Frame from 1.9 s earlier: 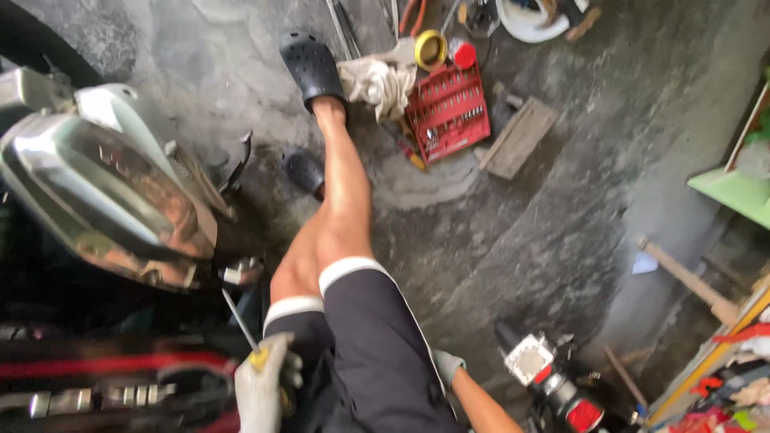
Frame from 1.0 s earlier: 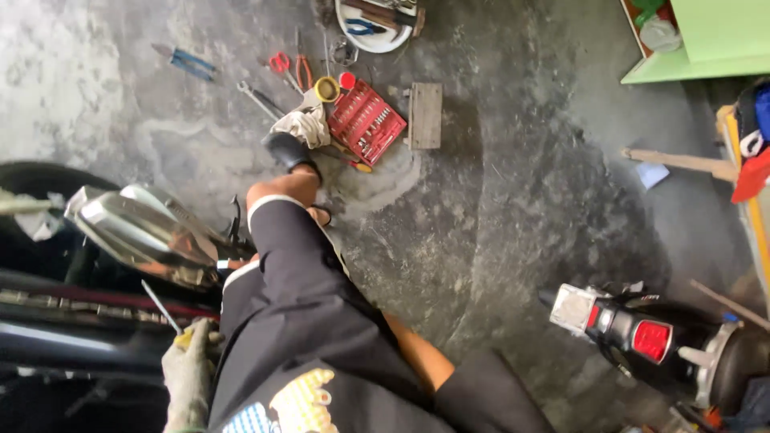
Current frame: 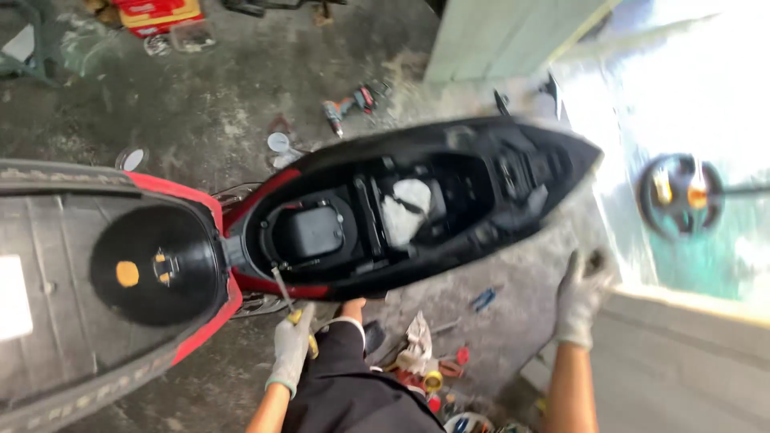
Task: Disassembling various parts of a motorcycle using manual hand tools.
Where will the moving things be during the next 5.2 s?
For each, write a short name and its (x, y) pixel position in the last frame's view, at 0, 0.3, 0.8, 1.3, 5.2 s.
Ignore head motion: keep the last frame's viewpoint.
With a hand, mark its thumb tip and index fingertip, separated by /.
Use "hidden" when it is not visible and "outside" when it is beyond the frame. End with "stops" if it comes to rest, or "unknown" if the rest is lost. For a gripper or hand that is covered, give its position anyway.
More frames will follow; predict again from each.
large yellow-and-black screwdriver: (294, 314) (306, 296) (307, 307) (301, 289) hidden
left hand: (311, 308)/(314, 319) (319, 283)/(321, 305) (314, 294)/(325, 312) (312, 277)/(319, 301) unknown
right hand: (575, 253)/(597, 251) (548, 130)/(578, 109) (553, 128)/(569, 122) (556, 111)/(573, 103) (448, 85)/(448, 90)

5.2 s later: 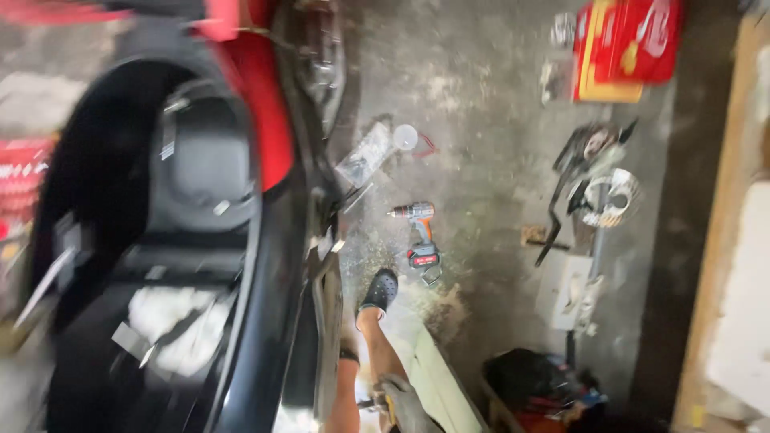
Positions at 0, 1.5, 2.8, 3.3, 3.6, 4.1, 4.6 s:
right hand: (390, 381)/(384, 377) outside outside outside outside outside outside

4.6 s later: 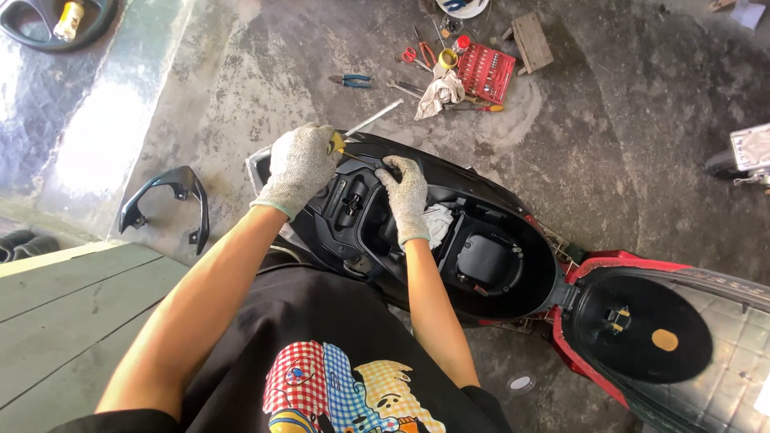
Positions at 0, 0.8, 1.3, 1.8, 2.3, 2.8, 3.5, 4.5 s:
large yellow-and-black screwdriver: (340, 138) (333, 106) (328, 108) (253, 111) (187, 207) (175, 252) (134, 262) (131, 246)
small thin yellow-handled screwdriver: (344, 152) (345, 130) (342, 131) (289, 128) (226, 198) (213, 239) (173, 246) (168, 233)
left hand: (338, 153)/(331, 141) (340, 133)/(338, 120) (332, 136)/(333, 122) (279, 138)/(277, 125) (218, 207)/(222, 207) (204, 250)/(209, 250) (166, 255)/(173, 257) (162, 241)/(165, 242)
right hand: (377, 174)/(387, 161) (377, 171)/(382, 161) (377, 173)/(383, 166) (403, 176)/(406, 176) (411, 261)/(416, 258) (399, 266)/(402, 262) (353, 243)/(359, 237) (393, 304)/(394, 299)

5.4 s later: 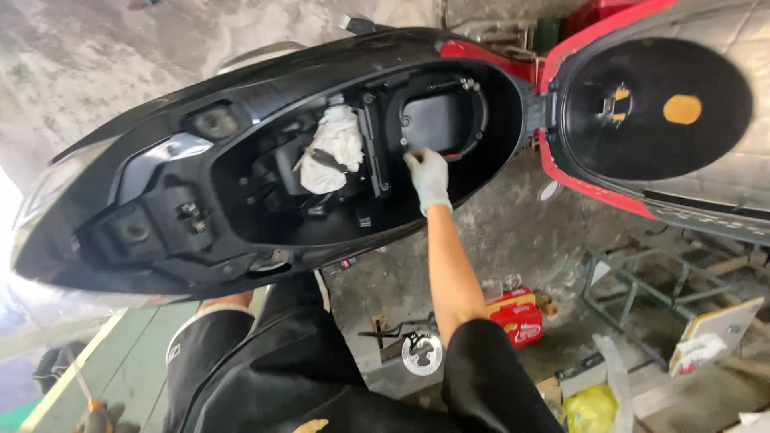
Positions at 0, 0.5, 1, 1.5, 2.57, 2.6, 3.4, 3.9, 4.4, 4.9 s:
large yellow-and-black screwdriver: hidden hidden hidden outside (204, 371) (207, 368) (237, 335) (178, 353) (104, 375) hidden
small thin yellow-handled screwdriver: (89, 397) (93, 398) (99, 398) (106, 399) (264, 352) (263, 351) (264, 331) (261, 345) (284, 332) (274, 303)
right hand: (408, 155)/(413, 153) (417, 141)/(424, 138) (426, 154)/(431, 144) (302, 258)/(306, 250) (236, 310)/(222, 311) (236, 309)/(222, 310) (250, 289)/(231, 282) (258, 281)/(234, 283) (251, 304)/(255, 293) (259, 274)/(269, 255)

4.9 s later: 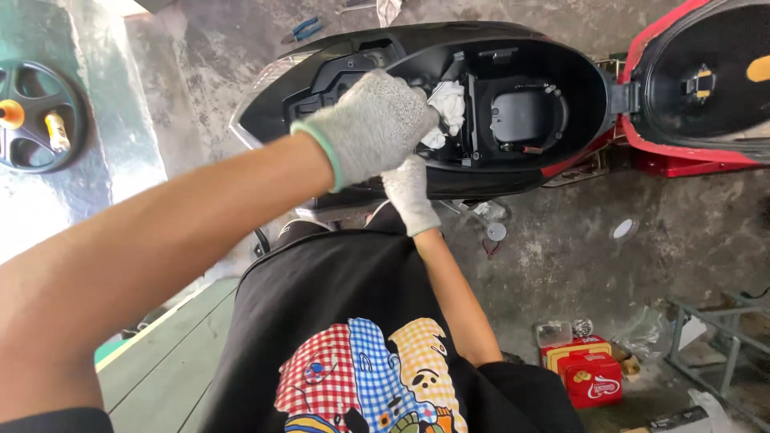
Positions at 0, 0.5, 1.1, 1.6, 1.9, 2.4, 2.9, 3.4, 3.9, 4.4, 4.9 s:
large yellow-and-black screwdriver: hidden hidden (380, 119) (381, 112) (381, 107) (358, 119) (314, 239) (303, 225) (245, 247) stops
small thin yellow-handled screwdriver: (388, 191) (385, 159) (376, 153) (376, 148) (376, 146) (389, 204) (338, 219) (330, 205) stops
left hand: (398, 145)/(398, 126) (381, 140)/(383, 121) (373, 129)/(385, 121) (371, 136)/(381, 106) (396, 128)/(381, 95) (372, 137)/(365, 121) (331, 234)/(323, 242) (321, 223)/(321, 238) (318, 224)/(310, 222) (324, 223)/(309, 223) (321, 217)/(308, 225)
right hand: (382, 162)/(391, 147) (364, 159)/(368, 153) (360, 157)/(358, 152) (364, 156)/(360, 152) (368, 157)/(362, 154) (433, 155)/(401, 150) (346, 186)/(326, 196) (339, 192)/(328, 195) (342, 191)/(339, 194) (361, 175)/(361, 160) (358, 170)/(357, 159)

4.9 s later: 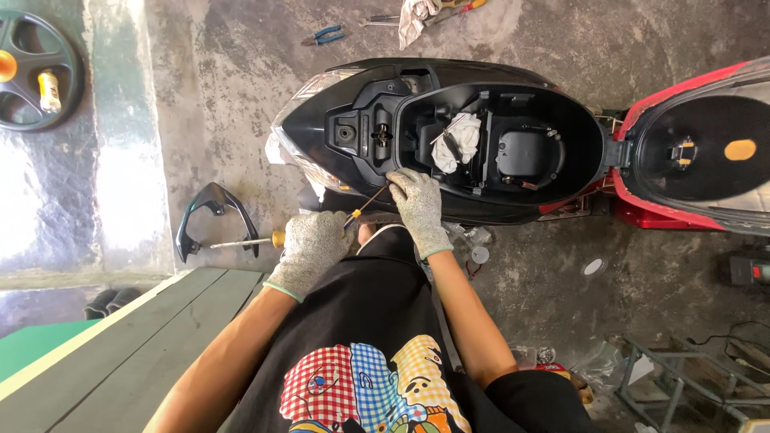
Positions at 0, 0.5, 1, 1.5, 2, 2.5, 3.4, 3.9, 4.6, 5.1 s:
large yellow-and-black screwdriver: (277, 239) (269, 233) (272, 235) (273, 238) (295, 248) (332, 246) (392, 242) (383, 244) (404, 177) (401, 169)
small thin yellow-handled screwdriver: (357, 212) (352, 209) (354, 210) (352, 213) (358, 216) (378, 220) (396, 222) (404, 223) stops
left hand: (352, 226)/(337, 231) (344, 229)/(335, 226) (348, 229)/(336, 228) (346, 230)/(332, 232) (357, 234)/(353, 230) (381, 235)/(375, 242) (408, 234)/(399, 243) (397, 224)/(387, 231) (419, 149)/(418, 148) (418, 145)/(418, 144)
right hand: (390, 187)/(390, 176) (389, 187)/(392, 176) (389, 187)/(391, 177) (389, 188)/(390, 177) (390, 191)/(389, 177) (388, 196)/(390, 176) (388, 202)/(382, 208) (390, 199)/(389, 208) stops

